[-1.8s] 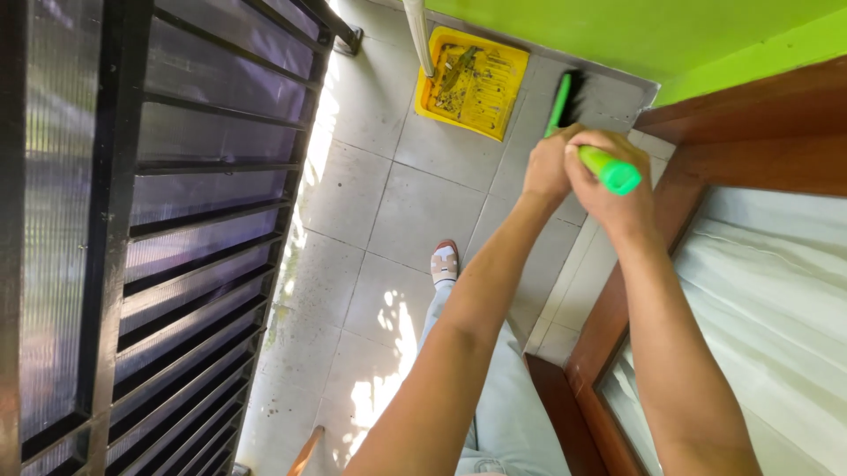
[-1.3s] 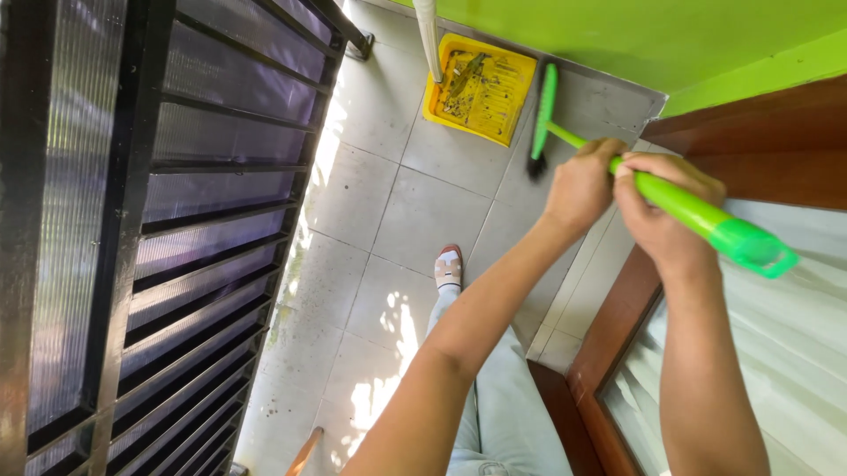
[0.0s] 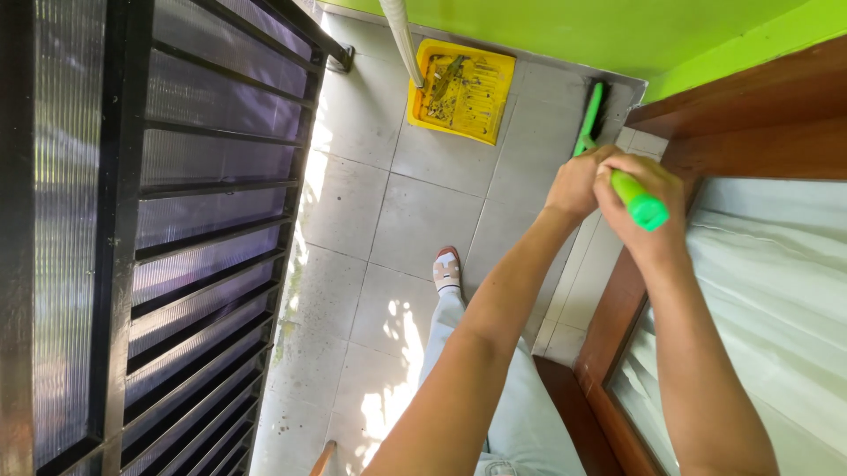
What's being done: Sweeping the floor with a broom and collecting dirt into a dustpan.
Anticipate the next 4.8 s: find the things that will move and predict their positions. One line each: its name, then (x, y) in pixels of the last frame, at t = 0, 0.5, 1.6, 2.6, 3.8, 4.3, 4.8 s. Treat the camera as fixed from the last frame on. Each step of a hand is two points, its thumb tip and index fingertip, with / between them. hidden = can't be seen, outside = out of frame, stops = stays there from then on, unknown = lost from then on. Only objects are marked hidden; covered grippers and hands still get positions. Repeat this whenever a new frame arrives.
green broom with black bristles: (601, 161) (505, 143) (573, 138) (590, 150) (552, 160) (633, 171) (546, 164)
left hand: (614, 178)/(619, 163) (524, 170)/(526, 153) (578, 152)/(582, 141) (609, 173)/(617, 163) (569, 186)/(573, 181) (658, 202)/(667, 191) (574, 188)/(577, 183)
right hand: (603, 166)/(601, 168) (507, 171)/(505, 167) (571, 145)/(572, 141) (603, 161)/(602, 168) (570, 182)/(568, 185) (673, 186)/(668, 197) (579, 187)/(573, 192)

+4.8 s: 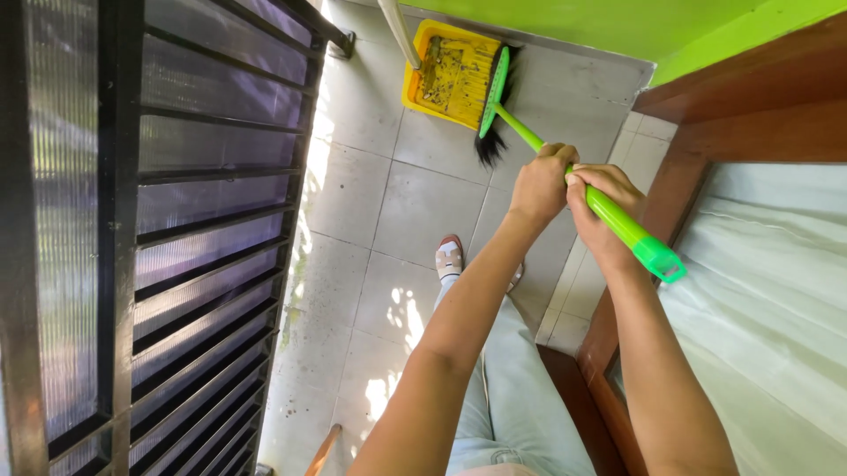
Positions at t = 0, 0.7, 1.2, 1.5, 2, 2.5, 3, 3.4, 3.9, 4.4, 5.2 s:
green broom with black bristles: (543, 149) (578, 149) (544, 155) (618, 156) (538, 156) (625, 166) (588, 163) (582, 162) (593, 160) (561, 156) (542, 153)
left hand: (572, 174)/(575, 169) (604, 176)/(603, 171) (580, 182)/(583, 172) (652, 187)/(659, 174) (564, 187)/(561, 176) (661, 198)/(662, 184) (610, 193)/(611, 186) (610, 189)/(619, 171) (613, 190)/(616, 179) (599, 178)/(598, 173) (571, 177)/(571, 172)
right hand: (576, 175)/(568, 180) (597, 175)/(595, 169) (585, 182)/(579, 190) (655, 178)/(649, 184) (555, 184)/(551, 190) (674, 193)/(672, 191) (606, 196)/(608, 185) (632, 192)/(631, 181) (605, 185)/(600, 188) (607, 185)/(600, 185) (585, 182)/(577, 184)

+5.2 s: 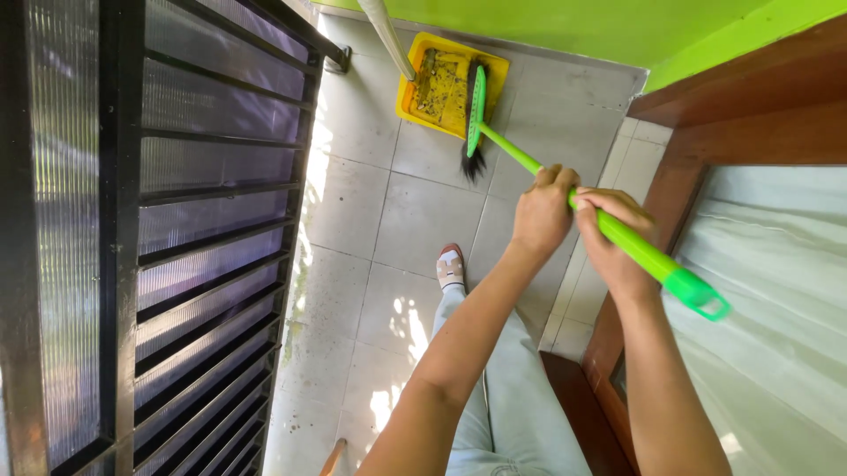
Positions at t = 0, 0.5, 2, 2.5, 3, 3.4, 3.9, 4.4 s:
green broom with black bristles: (540, 171) (608, 163) (548, 177) (681, 231) (615, 205) (595, 197) (545, 179) (598, 195)
left hand: (571, 193)/(570, 188) (629, 185)/(633, 175) (562, 204)/(564, 196) (689, 271)/(698, 261) (604, 238)/(614, 228) (605, 240)/(612, 223) (563, 209)/(562, 201) (616, 237)/(624, 222)
right hand: (584, 201)/(576, 203) (625, 181)/(621, 180) (576, 211)/(571, 212) (711, 275)/(714, 273) (609, 241)/(612, 240) (621, 243)/(618, 237) (571, 215)/(568, 209) (623, 239)/(623, 227)

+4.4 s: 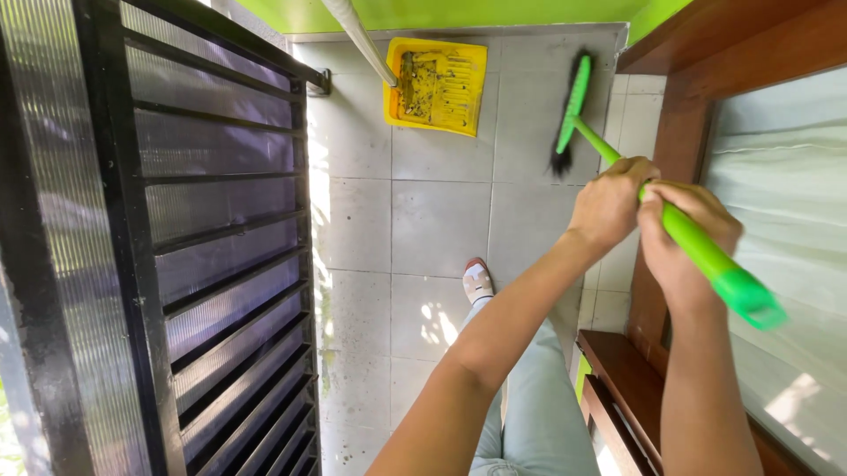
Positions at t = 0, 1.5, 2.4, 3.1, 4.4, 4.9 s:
green broom with black bristles: (618, 161) (548, 165) (543, 165) (594, 166) (552, 164) (614, 146)
left hand: (646, 199)/(652, 182) (574, 186)/(582, 183) (572, 187)/(572, 184) (618, 201)/(618, 185) (578, 193)/(577, 184) (645, 172)/(656, 160)
right hand: (654, 201)/(651, 188) (601, 201)/(593, 198) (584, 195)/(578, 193) (612, 199)/(606, 196) (576, 197)/(573, 193) (664, 173)/(666, 173)

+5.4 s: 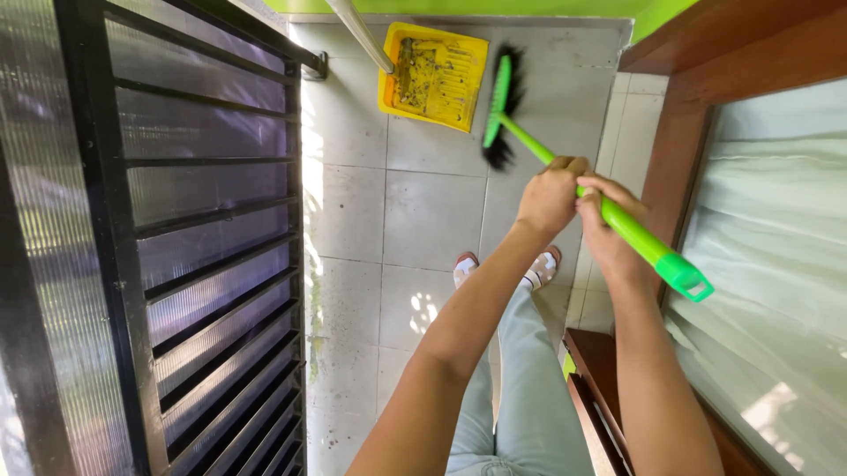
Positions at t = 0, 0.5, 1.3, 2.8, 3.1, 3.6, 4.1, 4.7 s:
green broom with black bristles: (552, 161) (628, 166) (574, 161) (627, 176) (569, 176) (645, 183) (583, 180) (671, 189)
left hand: (580, 190)/(583, 177) (660, 210)/(669, 185) (598, 189)/(611, 179) (640, 212)/(647, 203) (587, 207)/(587, 203) (661, 222)/(681, 211) (596, 209)/(598, 203) (686, 231)/(706, 219)
right hand: (589, 199)/(583, 182) (697, 213)/(684, 197) (631, 204)/(618, 195) (652, 216)/(646, 204) (593, 222)/(588, 209) (693, 229)/(685, 223) (605, 222)/(600, 211) (728, 244)/(719, 226)

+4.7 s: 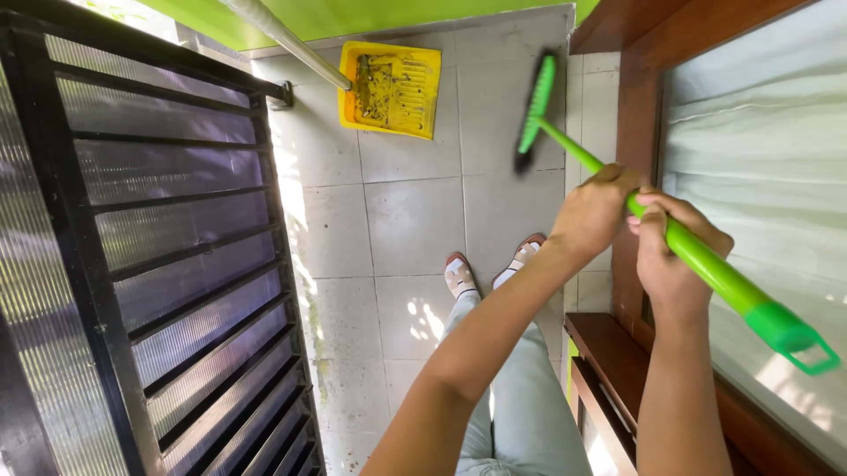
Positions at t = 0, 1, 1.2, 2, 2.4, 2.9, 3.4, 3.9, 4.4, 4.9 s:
green broom with black bristles: (600, 171) (554, 161) (527, 164) (519, 179) (468, 184) (392, 218) (424, 229) (467, 230) (514, 206) (589, 179)
left hand: (625, 207)/(640, 192) (594, 193)/(600, 174) (557, 190)/(560, 177) (557, 203)/(562, 192) (507, 200)/(510, 188) (435, 229)/(435, 211) (459, 232)/(468, 218) (511, 237)/(512, 218) (552, 210)/(553, 188) (649, 198)/(660, 175)
right hand: (655, 215)/(645, 200) (618, 200)/(604, 187) (542, 196)/(539, 183) (554, 208)/(547, 196) (530, 217)/(521, 204) (466, 236)/(451, 227) (475, 238)/(468, 232) (544, 235)/(535, 226) (576, 209)/(572, 199) (736, 207)/(711, 186)

